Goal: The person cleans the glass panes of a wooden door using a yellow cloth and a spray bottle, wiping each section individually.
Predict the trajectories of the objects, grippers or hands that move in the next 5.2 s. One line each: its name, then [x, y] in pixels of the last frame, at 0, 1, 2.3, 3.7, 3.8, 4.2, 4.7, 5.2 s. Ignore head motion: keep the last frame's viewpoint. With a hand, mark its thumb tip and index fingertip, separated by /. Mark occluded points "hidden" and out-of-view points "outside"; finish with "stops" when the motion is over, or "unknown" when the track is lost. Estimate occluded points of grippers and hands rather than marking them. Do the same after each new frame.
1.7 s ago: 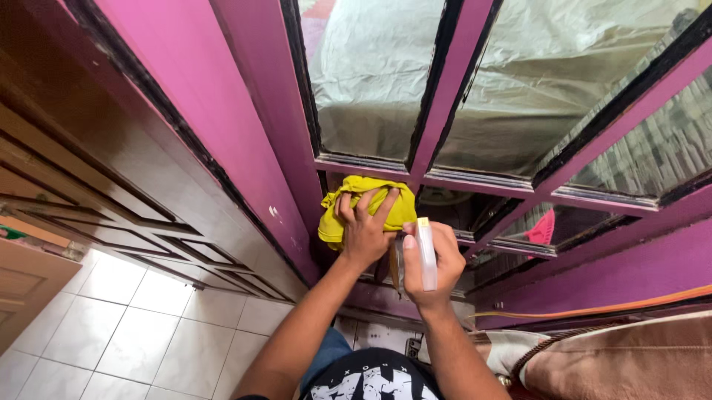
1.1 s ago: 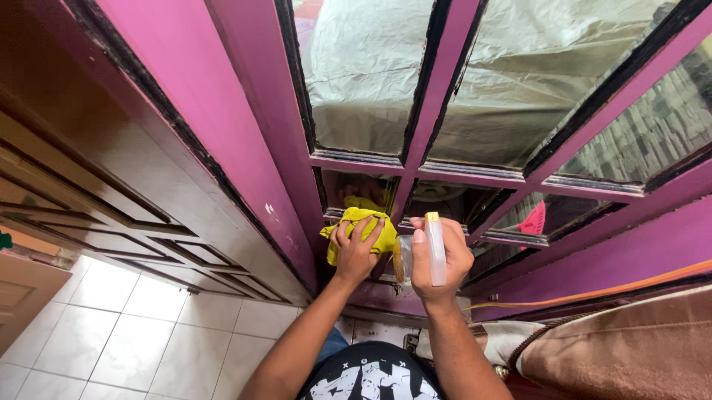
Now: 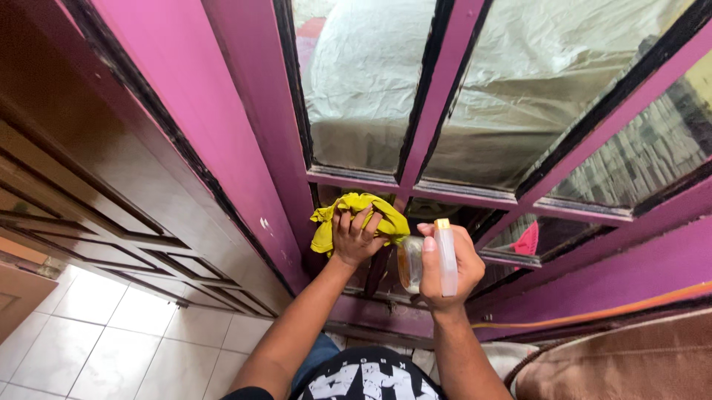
yellow cloth: [358, 219] [333, 208] [357, 205] [353, 242] [353, 239] [338, 237] [332, 237] [335, 200]
clear spray bottle: [428, 261] [433, 263] [443, 277] [433, 288] [431, 288] [426, 291] [426, 286] [421, 281]
left hand: [393, 231]/[380, 212] [361, 205]/[329, 193] [375, 211]/[353, 191] [364, 250]/[379, 228] [366, 251]/[380, 228] [353, 250]/[363, 227] [331, 238]/[331, 217] [339, 198]/[327, 186]
right hand: [429, 239]/[427, 231] [435, 242]/[433, 234] [450, 255]/[444, 246] [439, 261]/[430, 251] [437, 262]/[427, 252] [429, 265]/[422, 254] [433, 261]/[424, 251] [428, 256]/[419, 246]

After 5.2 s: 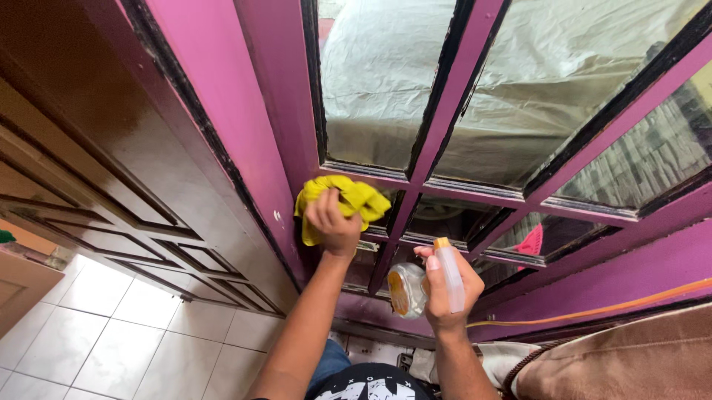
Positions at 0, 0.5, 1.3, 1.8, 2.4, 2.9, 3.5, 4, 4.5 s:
yellow cloth: [340, 202] [339, 212] [338, 234] [367, 240] [365, 209] [364, 214] [372, 215] [348, 212] [338, 212]
left hand: [344, 200]/[333, 188] [363, 217]/[342, 197] [357, 241]/[339, 220] [375, 248]/[382, 223] [374, 218]/[383, 199] [377, 221]/[381, 202] [377, 207]/[371, 201] [344, 196]/[329, 197] [337, 213]/[322, 198]

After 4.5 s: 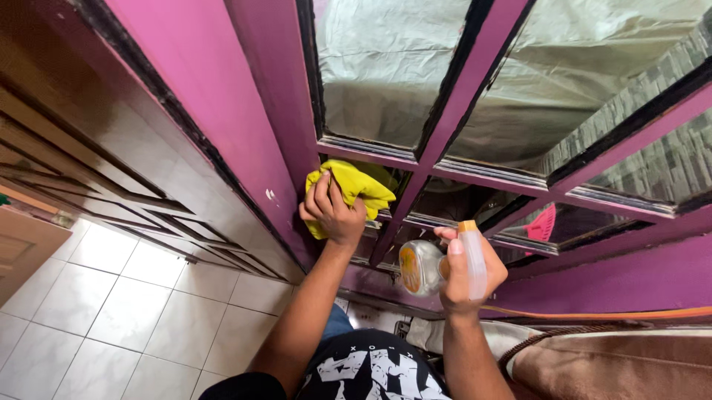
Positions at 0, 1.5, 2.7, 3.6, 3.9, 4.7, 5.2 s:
yellow cloth: [348, 192] [369, 199] [370, 221] [371, 224] [387, 238] [480, 215] [444, 220]
clear spray bottle: [441, 263] [445, 272] [434, 272] [457, 273] [462, 283] [506, 299] [524, 313]
left hand: [346, 193]/[331, 178] [384, 204]/[385, 182] [381, 228]/[386, 208] [379, 236]/[390, 213] [382, 241]/[381, 215] [482, 228]/[508, 219] [454, 238]/[473, 223]
right hand: [455, 244]/[447, 233] [465, 253]/[457, 241] [449, 251]/[441, 239] [466, 246]/[455, 249] [476, 256]/[461, 261] [520, 275]/[508, 267] [545, 294]/[533, 283]

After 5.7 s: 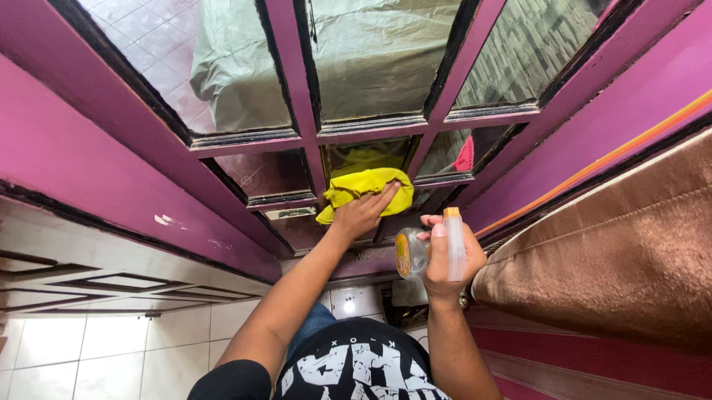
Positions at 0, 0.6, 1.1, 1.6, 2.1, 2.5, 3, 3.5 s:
yellow cloth: [367, 192] [375, 174] [366, 173] [352, 180] [365, 207] [362, 202] [331, 221] [298, 244]
clear spray bottle: [429, 249] [430, 247] [422, 246] [419, 242] [425, 241] [424, 243] [383, 236] [385, 238]
left hand: [378, 203]/[398, 179] [379, 187]/[403, 165] [364, 184]/[397, 162] [361, 195]/[352, 163] [377, 217]/[378, 191] [358, 213]/[368, 189] [326, 230]/[336, 204] [269, 238]/[253, 213]
right hand: [440, 227]/[431, 219] [444, 227]/[434, 218] [436, 224]/[426, 216] [434, 219]/[423, 210] [439, 220]/[428, 211] [436, 217]/[426, 212] [380, 210]/[374, 216] [383, 213]/[377, 217]

